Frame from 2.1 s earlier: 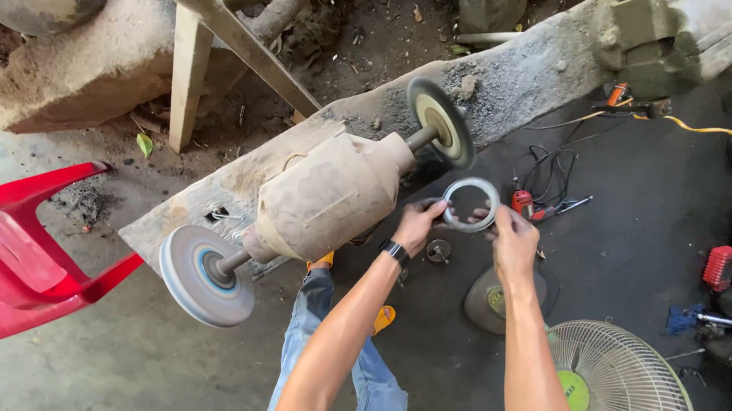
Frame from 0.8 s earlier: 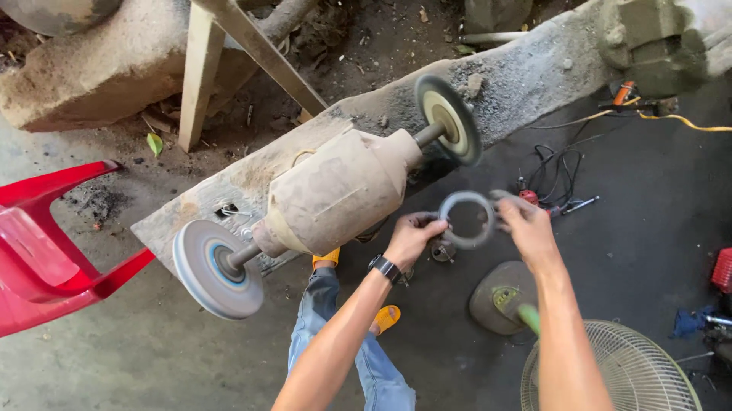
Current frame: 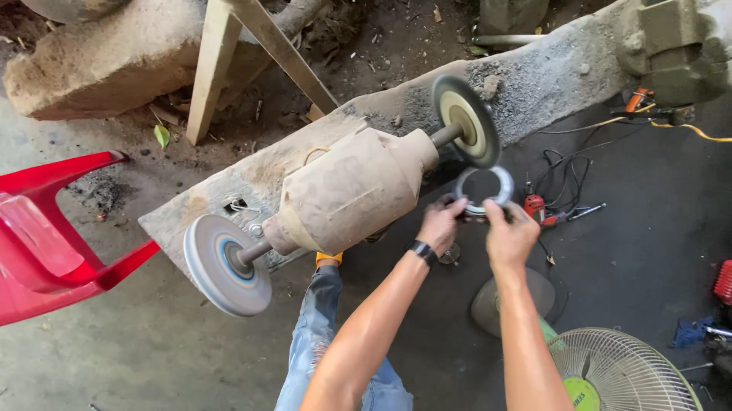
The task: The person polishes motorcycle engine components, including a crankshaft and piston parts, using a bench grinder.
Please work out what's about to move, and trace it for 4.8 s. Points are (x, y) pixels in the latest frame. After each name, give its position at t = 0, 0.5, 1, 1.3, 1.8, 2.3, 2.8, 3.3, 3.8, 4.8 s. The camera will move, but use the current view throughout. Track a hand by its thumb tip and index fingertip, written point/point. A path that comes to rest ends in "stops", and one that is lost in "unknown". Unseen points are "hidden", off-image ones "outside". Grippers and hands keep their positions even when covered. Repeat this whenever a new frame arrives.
shiny metal ring: (484, 192) (460, 214) (500, 184) (469, 192) (464, 205) (500, 190) (448, 250) outside outside (277, 316)
left hand: (464, 198)/(469, 196) (439, 220)/(442, 213) (479, 188)/(483, 190) (453, 198)/(457, 198) (446, 214)/(449, 210) (475, 189)/(479, 190) (426, 267)/(429, 265) outside outside (258, 310)/(265, 308)
right hand: (487, 204)/(488, 204) (483, 222)/(480, 219) (511, 195)/(503, 194) (484, 195)/(482, 195) (489, 209)/(482, 207) (514, 197)/(505, 196) (470, 262)/(463, 257) outside outside (290, 315)/(286, 316)

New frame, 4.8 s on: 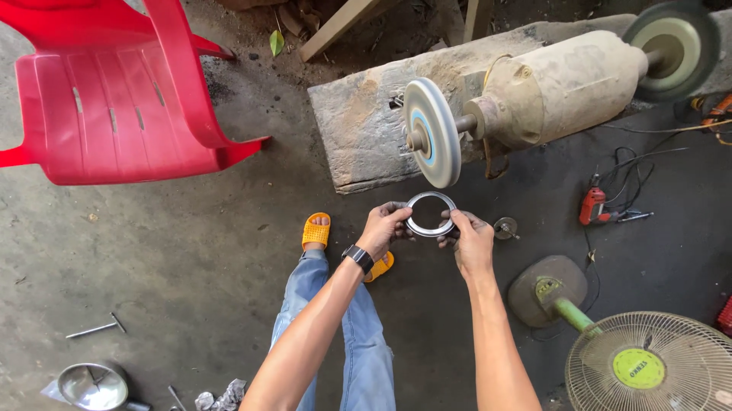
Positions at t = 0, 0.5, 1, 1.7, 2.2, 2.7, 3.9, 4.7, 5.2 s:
shiny metal ring: (431, 215) (436, 206) (437, 201) stops
left hand: (408, 208)/(411, 209) (413, 195)/(415, 204) (414, 193)/(416, 203) stops
right hand: (455, 211)/(444, 214) (462, 199)/(451, 205) (464, 193)/(453, 200) stops

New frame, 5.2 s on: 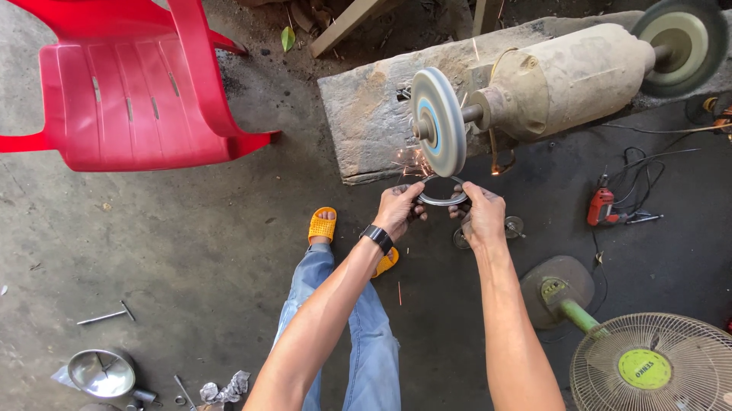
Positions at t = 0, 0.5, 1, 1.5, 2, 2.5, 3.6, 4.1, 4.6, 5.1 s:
shiny metal ring: (440, 190) (441, 189) (444, 270) (438, 231) (437, 197) (440, 196) (441, 195) (435, 216) (452, 292) (437, 216)
left hand: (421, 183)/(423, 192) (421, 182)/(422, 191) (413, 269)/(415, 268) (418, 225)/(419, 228) (419, 188)/(417, 198) (422, 188)/(419, 198) (421, 186)/(421, 197) (417, 207)/(416, 216) (423, 299)/(419, 291) (417, 207)/(418, 212)
right hand: (468, 181)/(459, 188) (468, 181)/(459, 188) (477, 275)/(463, 275) (464, 231)/(453, 235) (464, 194)/(454, 198) (466, 192)/(456, 197) (466, 189)/(457, 195) (462, 213)/(451, 217) (483, 298)/(469, 295) (462, 213)/(452, 216)

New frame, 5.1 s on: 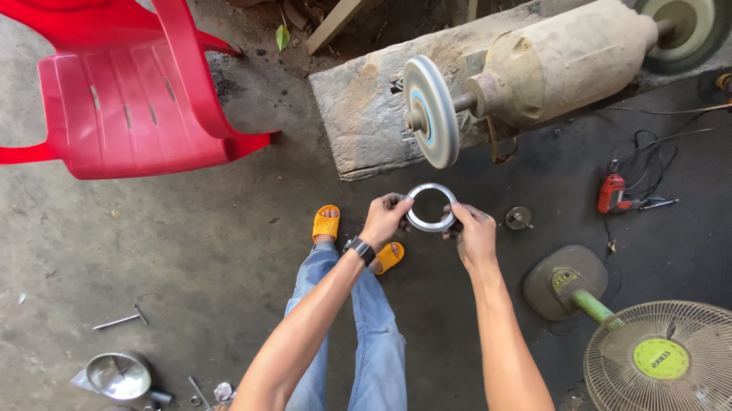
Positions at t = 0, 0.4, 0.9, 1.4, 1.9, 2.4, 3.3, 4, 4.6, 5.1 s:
shiny metal ring: (431, 208) (433, 194) (434, 192) (434, 192) (427, 201) (441, 267) (437, 191) (439, 188) stops
left hand: (411, 200)/(413, 205) (414, 187)/(414, 194) (414, 184)/(414, 192) (414, 183)/(414, 191) (408, 197)/(409, 203) (411, 270)/(411, 265) (415, 182)/(415, 193) (418, 180)/(418, 191) (418, 176)/(417, 189) (416, 174)/(415, 186)
right hand: (456, 204)/(446, 208) (457, 190)/(449, 196) (459, 187)/(449, 193) (457, 188)/(448, 193) (453, 197)/(444, 202) (472, 271)/(460, 267) (462, 184)/(453, 191) (466, 180)/(456, 186) (466, 175)/(457, 182) (465, 174)/(457, 180)

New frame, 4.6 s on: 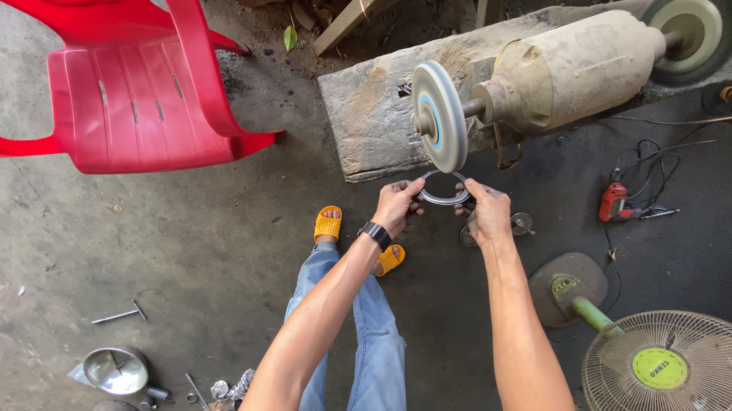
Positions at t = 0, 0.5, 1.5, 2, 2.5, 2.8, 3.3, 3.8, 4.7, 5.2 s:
shiny metal ring: (444, 187) (443, 187) (464, 284) (443, 199) (442, 194) (444, 192) (434, 218) (441, 197) (444, 187) (453, 247)
left hand: (421, 179)/(421, 191) (420, 176)/(419, 189) (429, 285)/(430, 284) (422, 190)/(420, 203) (420, 185)/(421, 197) (423, 183)/(422, 194) (416, 205)/(416, 212) (420, 184)/(419, 196) (422, 174)/(421, 184) (424, 241)/(424, 249)
right hand: (469, 179)/(461, 186) (469, 178)/(460, 183) (500, 293)/(485, 286) (470, 193)/(460, 198) (468, 187)/(460, 193) (470, 186)/(461, 191) (461, 217)/(452, 217) (467, 197)/(457, 203) (470, 185)/(462, 192) (488, 250)/(471, 254)

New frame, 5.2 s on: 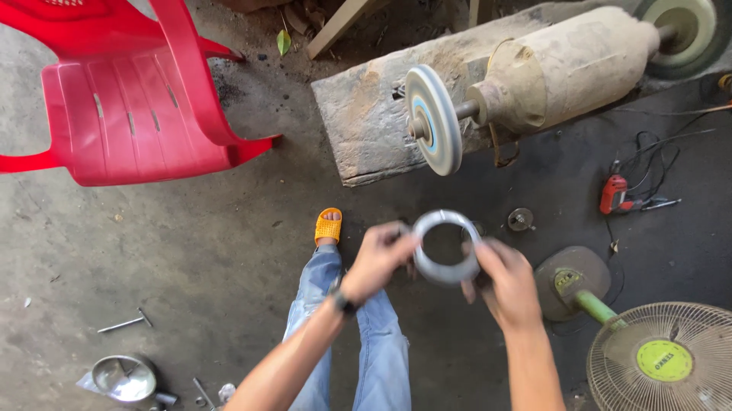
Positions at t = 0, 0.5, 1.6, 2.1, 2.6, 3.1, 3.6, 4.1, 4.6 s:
shiny metal ring: (446, 245) (475, 347) (436, 199) (439, 189) stops
left hand: (418, 240)/(418, 248) (437, 354)/(429, 354) (416, 188)/(415, 199) (418, 178)/(417, 191) stops
right hand: (482, 247)/(465, 252) (526, 355)/(510, 346) (461, 197)/(454, 205) (464, 185)/(457, 195) stops

